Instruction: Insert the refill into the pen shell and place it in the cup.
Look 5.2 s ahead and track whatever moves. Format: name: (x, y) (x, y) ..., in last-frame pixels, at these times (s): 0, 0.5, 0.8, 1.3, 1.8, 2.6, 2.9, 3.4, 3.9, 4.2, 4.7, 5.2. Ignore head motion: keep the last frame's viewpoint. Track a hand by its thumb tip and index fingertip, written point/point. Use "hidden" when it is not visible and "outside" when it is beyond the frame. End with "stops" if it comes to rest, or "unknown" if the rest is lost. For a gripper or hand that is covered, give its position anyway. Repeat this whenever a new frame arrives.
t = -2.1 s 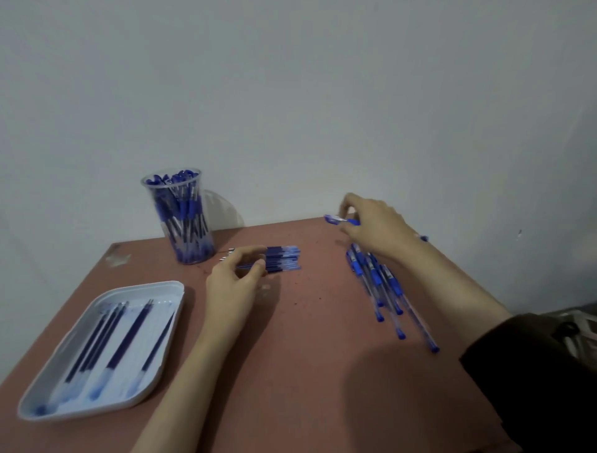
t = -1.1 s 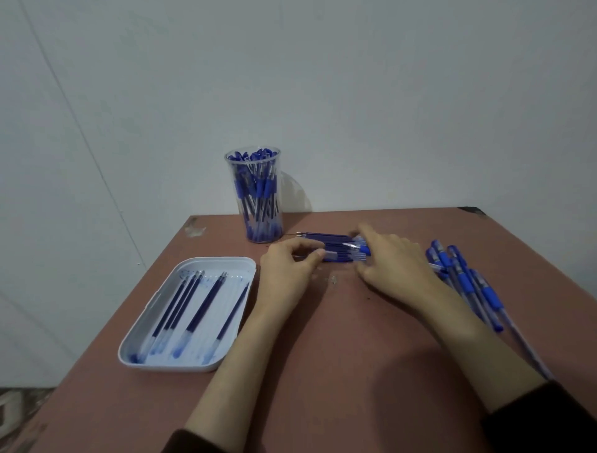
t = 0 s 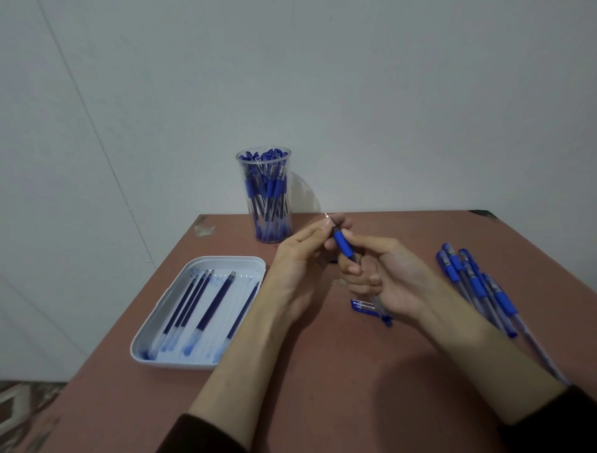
blue-grip pen shell: (360, 270) (364, 249) (370, 243) (388, 242) (395, 242) (399, 225) (409, 224) (407, 241) (381, 263) (378, 261) (377, 258) (372, 260)
small metal pen nose cone: (330, 220) (336, 218) (340, 216) (345, 253) (349, 287) stops
blue ink refill: hidden hidden hidden (357, 223) (359, 222) (353, 229) (333, 221) (332, 230) (331, 259) stops
left hand: (332, 228)/(347, 225) (320, 214)/(326, 210) (331, 229)/(323, 208) (332, 242)/(329, 226) (352, 289)/(358, 269) (325, 231)/(327, 228) (294, 219)/(295, 218) (298, 218)/(297, 219) (285, 210)/(281, 202) (287, 213)/(283, 204) (288, 214)/(284, 204) (265, 234)/(270, 227)
right hand: (340, 235)/(324, 250) (344, 224)/(336, 233) (349, 225)/(344, 231) (362, 225)/(361, 233) (364, 223)/(363, 231) (367, 232)/(359, 224) (383, 226)/(374, 219) (360, 224)/(357, 214) (346, 257)/(337, 255) (341, 259)/(338, 252) (342, 253)/(344, 251) (340, 253)/(343, 249)

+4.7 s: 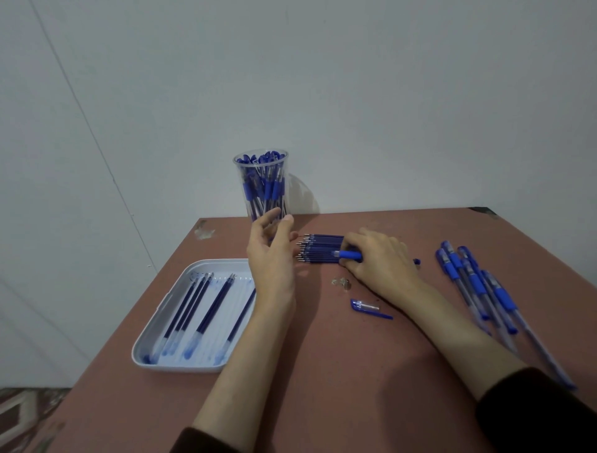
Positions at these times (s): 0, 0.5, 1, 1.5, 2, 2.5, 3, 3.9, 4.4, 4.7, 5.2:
blue-grip pen shell: (376, 258) (371, 260) (369, 257) (370, 245) (373, 245) (369, 244) (381, 235) (370, 248) (364, 243) (359, 249) (361, 248)
small metal pen nose cone: (347, 284) (347, 284) (347, 284) (347, 284) (347, 284) (347, 284) (348, 279) (326, 236) (331, 218) (323, 225) (327, 221)
blue ink refill: (237, 324) (237, 324) (228, 312) (296, 221) (288, 224) (320, 203) (367, 194) hidden hidden hidden hidden
left hand: (286, 216)/(282, 206) (263, 237)/(268, 229) (230, 298)/(234, 280) (284, 212)/(285, 208) (278, 219)/(279, 218) (325, 222)/(317, 204) (348, 269)/(354, 264) (329, 235)/(323, 220) (329, 226)/(315, 208) (338, 226)/(327, 207) (334, 226)/(318, 207)
right hand: (342, 253)/(343, 252) (339, 254)/(342, 249) (342, 252)/(344, 255) (347, 234)/(341, 236) (345, 235)/(338, 234) (344, 227)/(335, 224) (371, 211)/(357, 209) (345, 239)/(338, 236) (344, 228)/(334, 234) (338, 234)/(327, 238) (341, 231)/(334, 232)

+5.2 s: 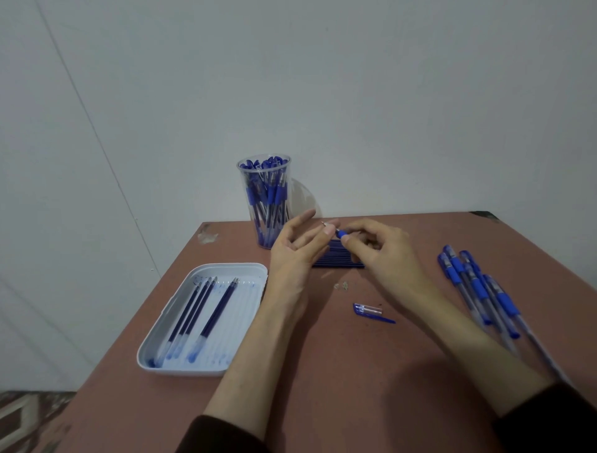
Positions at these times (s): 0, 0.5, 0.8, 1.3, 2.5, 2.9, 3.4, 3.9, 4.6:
blue-grip pen shell: (364, 252) (362, 260) (370, 250) (397, 245) (382, 256) (377, 255) (346, 214) (264, 128) (270, 192)
clear pen cap with blue clip: (372, 312) (372, 312) (372, 312) (343, 267) (332, 255) (331, 255) (314, 200) (265, 92) hidden
small metal pen nose cone: (329, 226) (329, 228) (343, 222) (358, 227) hidden hidden hidden hidden hidden
left hand: (337, 231)/(321, 212) (340, 231)/(316, 212) (341, 237)/(322, 216) (352, 271)/(347, 267) (341, 255)/(341, 250) (340, 253)/(340, 248) (280, 206)/(269, 171) (282, 191)/(249, 164) (282, 191)/(249, 163)
right hand: (343, 236)/(337, 236) (343, 244)/(342, 247) (353, 235)/(352, 238) (377, 236)/(369, 235) (356, 254)/(343, 250) (353, 254)/(341, 252) (333, 209)/(323, 200) (264, 115)/(265, 96) (253, 144)/(263, 158)

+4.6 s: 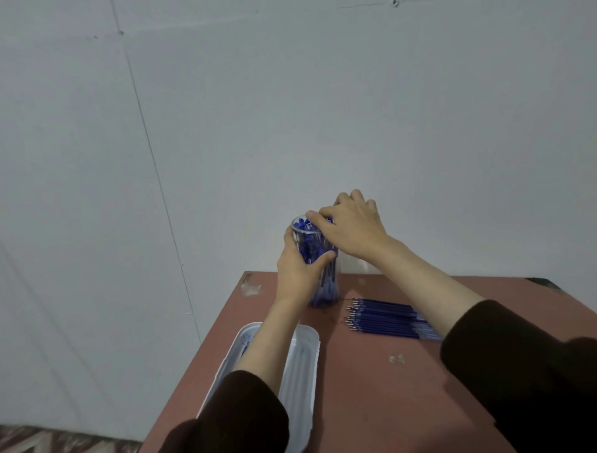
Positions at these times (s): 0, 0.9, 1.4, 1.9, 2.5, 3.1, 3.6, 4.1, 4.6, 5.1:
blue-grip pen shell: outside outside (545, 305) (462, 351) (489, 341) (452, 362) (440, 357) (445, 347) (474, 337) (474, 341)
clear pen cap with blue clip: (576, 377) (576, 377) (481, 274) (397, 332) (426, 377) (443, 412) stops
small metal pen nose cone: hidden hidden hidden hidden (433, 299) (399, 296) (396, 297) (393, 299) (424, 362) (419, 376)
left hand: (334, 252)/(301, 223) (417, 343)/(433, 338) (397, 329)/(411, 319) (375, 322)/(394, 317) (425, 359)/(418, 368) (409, 306)/(427, 303) (404, 295)/(392, 296) (396, 305)/(388, 286) (425, 359)/(430, 356) (428, 372)/(430, 352)
right hand: (310, 208)/(315, 218) (592, 372)/(576, 364) (500, 290)/(473, 279) (397, 330)/(391, 325) (440, 312)/(439, 307) (411, 316)/(409, 331) (398, 322)/(398, 327) (405, 319)/(402, 315) (425, 307)/(427, 302) (423, 311)/(427, 308)

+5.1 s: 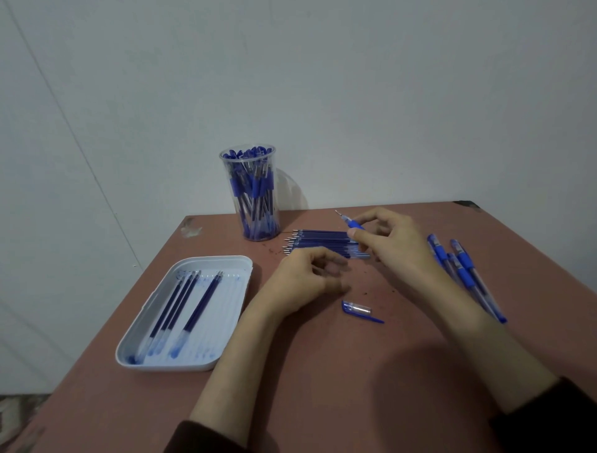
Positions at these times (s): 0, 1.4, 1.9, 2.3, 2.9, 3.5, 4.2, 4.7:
blue-grip pen shell: (381, 243) (381, 246) (366, 258) (366, 257) (366, 257) (368, 255) (360, 247) (359, 246)
blue ink refill: (341, 215) (326, 231) (316, 263) (320, 261) stops
blue ink refill: (196, 314) (196, 314) (196, 314) (196, 314) (197, 314) (193, 311) (270, 221) (272, 225)
left hand: (350, 281)/(353, 264) (301, 223)/(299, 221) (276, 215)/(273, 207) (251, 212)/(284, 208) (214, 292)/(211, 283) (208, 299)/(205, 295) (254, 216)/(250, 215) (257, 219)/(253, 217)
right hand: (347, 228)/(350, 225) (337, 238)/(327, 226) (332, 257)/(323, 256) (329, 254)/(328, 249) (325, 252)/(327, 256) (328, 252)/(328, 255) (330, 241)/(323, 239) (330, 241)/(322, 241)

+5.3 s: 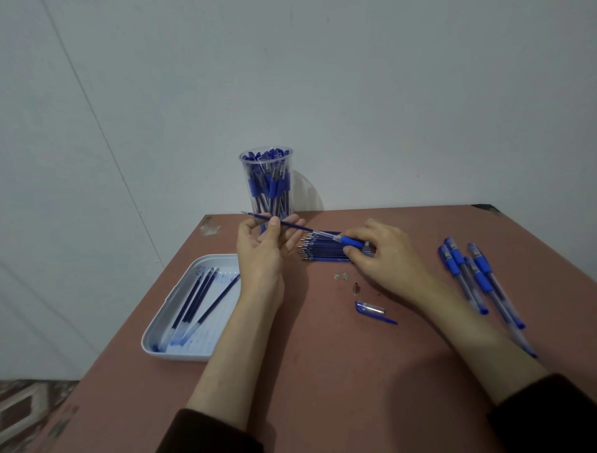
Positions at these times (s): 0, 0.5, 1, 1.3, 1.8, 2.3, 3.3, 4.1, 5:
blue-grip pen shell: (375, 249) (371, 248) (385, 235) (381, 242) (375, 245) (374, 247) (363, 243) (365, 249) (389, 235)
clear pen cap with blue clip: (373, 312) (373, 312) (373, 312) (373, 312) (373, 312) (373, 312) (373, 312) (373, 312) (317, 245)
small metal pen nose cone: (356, 288) (356, 288) (359, 288) (324, 225) (323, 225) (329, 234) (327, 214) (330, 217) (337, 239)
blue ink refill: (288, 224) (326, 227) (369, 193) (347, 217) (332, 229) hidden hidden hidden hidden
left hand: (276, 217)/(272, 216) (313, 225)/(313, 218) (362, 283)/(362, 274) (322, 227)/(325, 221) (320, 226)/(324, 220) (327, 232)/(329, 229) (321, 224)/(310, 205) (331, 226)/(312, 204) (321, 248)/(320, 242)
right hand: (346, 245)/(338, 239) (341, 241)/(333, 234) (367, 213)/(353, 208) (350, 230)/(341, 230) (346, 241)/(337, 237) (343, 244)/(331, 237) (338, 226)/(329, 227) (342, 227)/(335, 235) (363, 241)/(349, 234)

